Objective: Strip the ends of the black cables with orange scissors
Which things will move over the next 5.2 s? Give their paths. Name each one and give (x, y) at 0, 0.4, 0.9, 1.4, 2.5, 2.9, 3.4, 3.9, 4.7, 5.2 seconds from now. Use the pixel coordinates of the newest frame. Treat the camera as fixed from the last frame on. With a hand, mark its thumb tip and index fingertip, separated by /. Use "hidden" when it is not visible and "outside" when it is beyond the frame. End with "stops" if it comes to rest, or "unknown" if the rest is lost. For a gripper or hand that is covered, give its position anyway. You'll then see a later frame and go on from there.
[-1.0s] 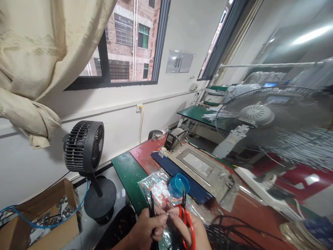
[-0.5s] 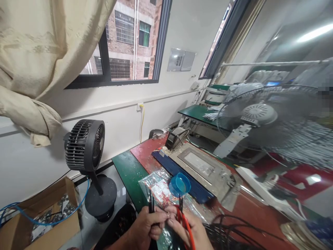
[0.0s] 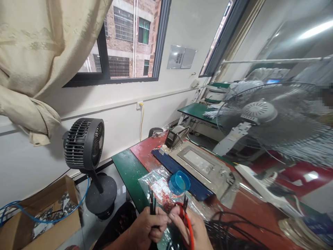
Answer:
orange-handled scissors: (185, 215) (184, 214) (171, 218) (173, 218) (181, 213) (180, 212) stops
bunch of black cables: (153, 210) (152, 208) (145, 201) (146, 201) (156, 208) (157, 208) (157, 210) (156, 208) stops
left hand: (167, 218)/(164, 221) (169, 215)/(162, 219) (161, 201)/(158, 205) (163, 202)/(160, 206) (170, 215)/(170, 218) (170, 213)/(169, 226) (170, 216)/(169, 228) (168, 211)/(166, 223) (167, 213)/(168, 223) (167, 210)/(167, 222)
right hand: (170, 214)/(172, 222) (169, 214)/(167, 218) (166, 224)/(168, 226) (167, 218)/(176, 234) (174, 208)/(176, 228) (175, 208)/(173, 225) (174, 210)/(174, 231) (172, 209)/(171, 228) (172, 210)/(172, 225) (171, 208)/(170, 225)

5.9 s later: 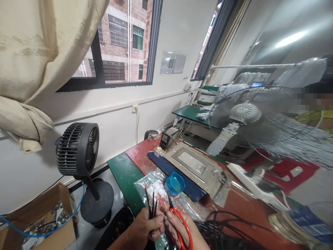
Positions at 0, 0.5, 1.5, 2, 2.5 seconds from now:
orange-handled scissors: (174, 213) (174, 211) (173, 211) (183, 210) (193, 209)
bunch of black cables: (152, 212) (151, 211) (149, 209) (147, 212) (140, 206)
left hand: (163, 216)/(162, 224) (160, 212)/(161, 222) (161, 210)/(159, 217) (155, 203)/(156, 212) (148, 201)/(153, 206)

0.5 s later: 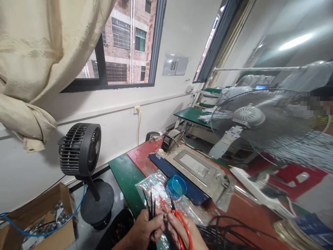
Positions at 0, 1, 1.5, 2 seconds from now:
orange-handled scissors: (175, 215) (175, 215) (185, 214) (195, 213)
bunch of black cables: (152, 213) (151, 212) (149, 215) (141, 209)
left hand: (162, 215)/(163, 226) (162, 213)/(160, 221) (157, 206)/(157, 214) (150, 204)/(154, 208)

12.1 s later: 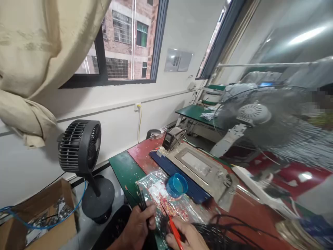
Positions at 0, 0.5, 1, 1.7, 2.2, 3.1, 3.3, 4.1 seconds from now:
bunch of black cables: (144, 208) (145, 206) (148, 208) (154, 214) stops
left hand: (156, 205)/(154, 208) (159, 208)/(158, 214) (162, 213)/(162, 212) (167, 224)/(165, 218) (168, 223)/(165, 217) (166, 220)/(163, 214) stops

